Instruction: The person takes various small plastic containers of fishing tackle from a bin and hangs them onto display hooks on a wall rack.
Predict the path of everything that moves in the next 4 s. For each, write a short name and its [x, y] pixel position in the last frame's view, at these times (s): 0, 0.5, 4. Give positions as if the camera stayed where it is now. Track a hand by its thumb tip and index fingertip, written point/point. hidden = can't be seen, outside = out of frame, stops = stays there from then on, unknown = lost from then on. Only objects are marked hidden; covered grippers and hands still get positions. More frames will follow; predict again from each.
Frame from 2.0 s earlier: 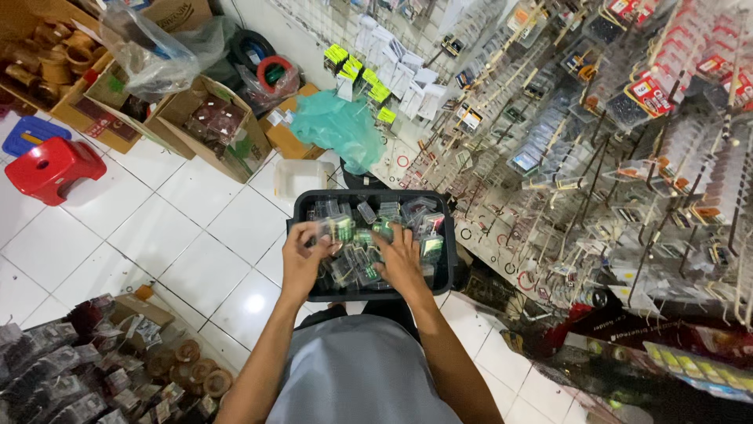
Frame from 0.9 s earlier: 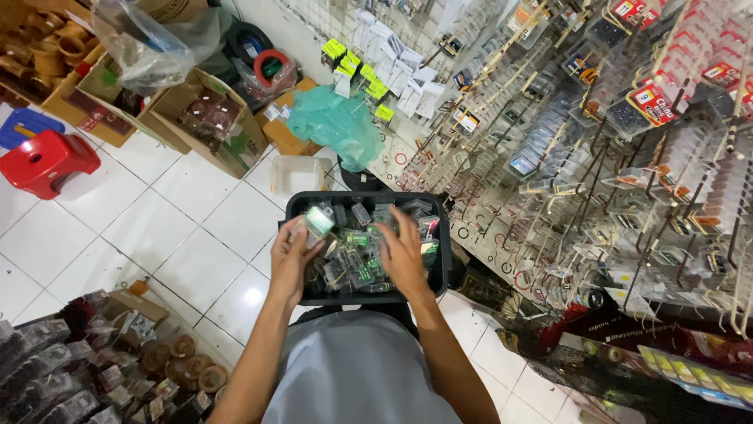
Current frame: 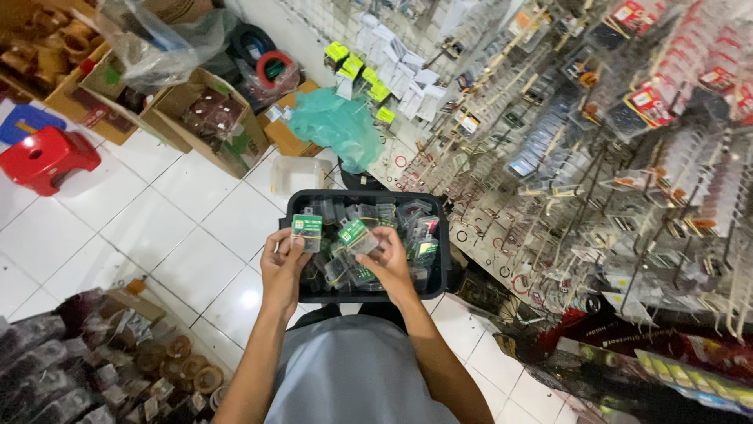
clear tackle box with green label: [307, 232] [360, 234] [490, 129]
clear tackle box with green label: [358, 238] [389, 242] outside
left hand: [301, 244]/[293, 237] [357, 246]/[349, 229] [486, 152]/[469, 110]
right hand: [357, 263]/[373, 239] [384, 259]/[393, 239] outside

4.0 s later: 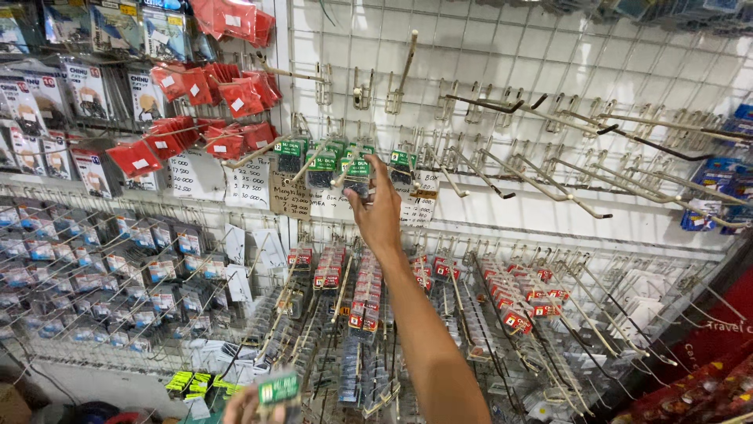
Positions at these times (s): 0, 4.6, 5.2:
clear tackle box with green label: [280, 396] [310, 178] hidden
left hand: [285, 417]/[258, 392] [285, 230]/[275, 214] outside
right hand: [344, 197]/[368, 159] outside outside

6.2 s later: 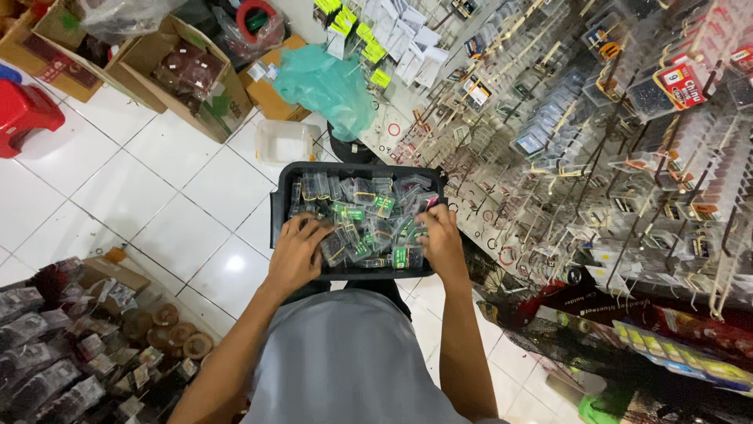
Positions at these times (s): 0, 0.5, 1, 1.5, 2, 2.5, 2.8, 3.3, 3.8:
clear tackle box with green label: [418, 230] [432, 214] [409, 214] [409, 214] [409, 214] [409, 214] [409, 214] hidden hidden
clear tackle box with pink label: hidden hidden hidden hidden [387, 229] [370, 223] [367, 223] [370, 206] [471, 276]
left hand: [318, 257]/[336, 234] [328, 243]/[336, 233] [335, 241]/[333, 230] [333, 240]/[335, 230] [380, 242]/[382, 213] [363, 230]/[360, 209] [364, 235]/[357, 212] [376, 218]/[366, 191] [468, 292]/[476, 274]
right hand: [417, 244]/[418, 229] [432, 219]/[441, 211] [426, 215]/[431, 195] [426, 208]/[416, 202] [387, 243]/[389, 221] [416, 205]/[420, 202] [405, 199]/[411, 196] [408, 209]/[411, 208] [512, 285]/[508, 276]

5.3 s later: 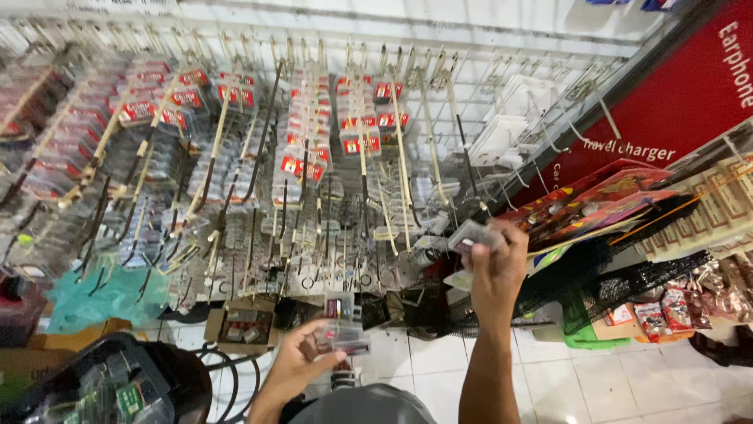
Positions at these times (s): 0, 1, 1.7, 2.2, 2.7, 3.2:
clear tackle box with pink label: [473, 239] [447, 221] [455, 215] [460, 208] [459, 204] [465, 202]
clear tackle box with pink label: [351, 345] [341, 358] [349, 350] [359, 347] [361, 351] [367, 353]
clear tackle box with pink label: [337, 334] [324, 351] [336, 339] [346, 338] [350, 340] [356, 342]
clear tackle box with pink label: [339, 309] [321, 325] [333, 313] [341, 313] [345, 313] [352, 316]
left hand: [344, 360]/[345, 332] [332, 372]/[329, 337] [343, 361]/[338, 331] [354, 360]/[346, 331] [354, 362]/[346, 329] [360, 363]/[353, 335]
right hand: [482, 250]/[493, 234] [479, 211]/[482, 193] [465, 224]/[494, 200] [474, 227]/[497, 209] [467, 236]/[474, 219] [465, 236]/[469, 213]

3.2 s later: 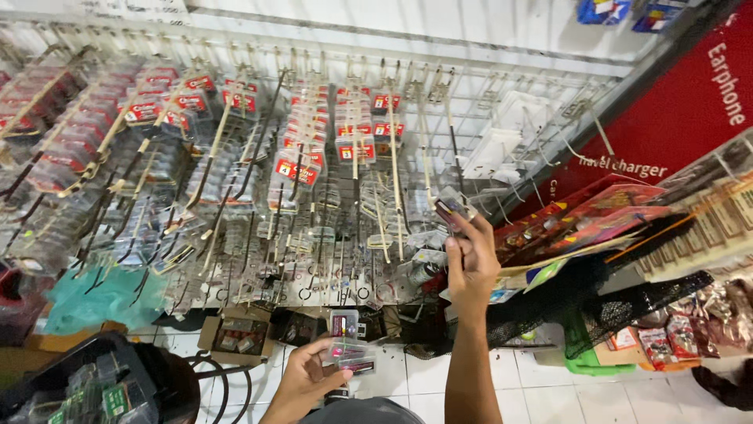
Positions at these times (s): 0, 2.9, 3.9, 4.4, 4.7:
clear tackle box with pink label: [452, 210] hidden [436, 120] stops
clear tackle box with pink label: [358, 364] [321, 362] [360, 330] [418, 297] [448, 282]
clear tackle box with pink label: [347, 352] [303, 353] [350, 313] [394, 286] [384, 285]
clear tackle box with pink label: [344, 325] [292, 328] [348, 288] [391, 256] [380, 256]
left hand: [349, 373]/[344, 345] [310, 378]/[310, 342] [355, 346]/[355, 315] [402, 308]/[400, 281] [380, 298]/[367, 272]
right hand: [454, 244]/[458, 222] [470, 148]/[464, 135] [444, 250]/[443, 235] [422, 310]/[432, 287] [453, 292]/[466, 275]

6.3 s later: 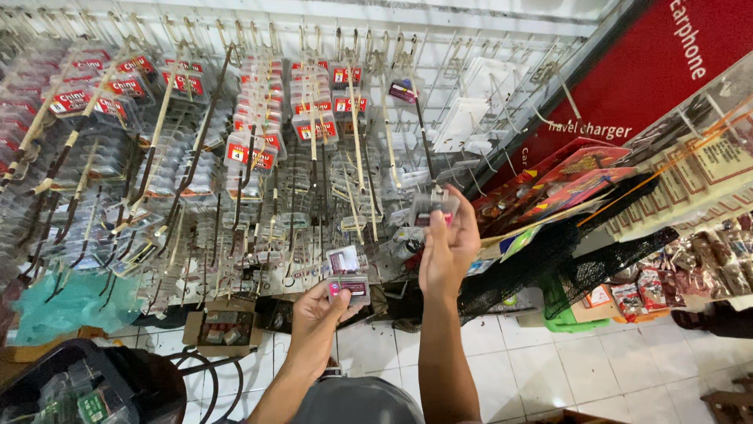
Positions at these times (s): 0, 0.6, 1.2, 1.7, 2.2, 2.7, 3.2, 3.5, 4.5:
clear tackle box with pink label: [434, 211] [421, 156] [413, 139] [407, 117] [405, 110] [412, 110] stops
clear tackle box with pink label: [348, 290] [352, 296] [351, 296] [348, 294] [349, 296] [351, 297] [375, 287] [379, 277] [434, 212]
clear tackle box with pink label: [344, 261] [347, 268] [346, 266] [342, 267] [343, 268] [340, 269] [360, 264] [356, 253] [397, 203]
left hand: [348, 300]/[356, 292] [348, 306]/[330, 287] [349, 305]/[354, 290] [345, 303]/[327, 282] [347, 306]/[342, 284] [356, 308]/[358, 294] [375, 308]/[365, 287] [369, 284]/[365, 268] [410, 241]/[408, 224]
right hand: [439, 219]/[450, 197] [421, 159]/[429, 144] [414, 139]/[420, 123] [411, 111]/[416, 99] [414, 123]/[416, 112] [390, 274]/[378, 270] [388, 295]/[381, 265] [386, 289]/[386, 277] [444, 225]/[450, 211]

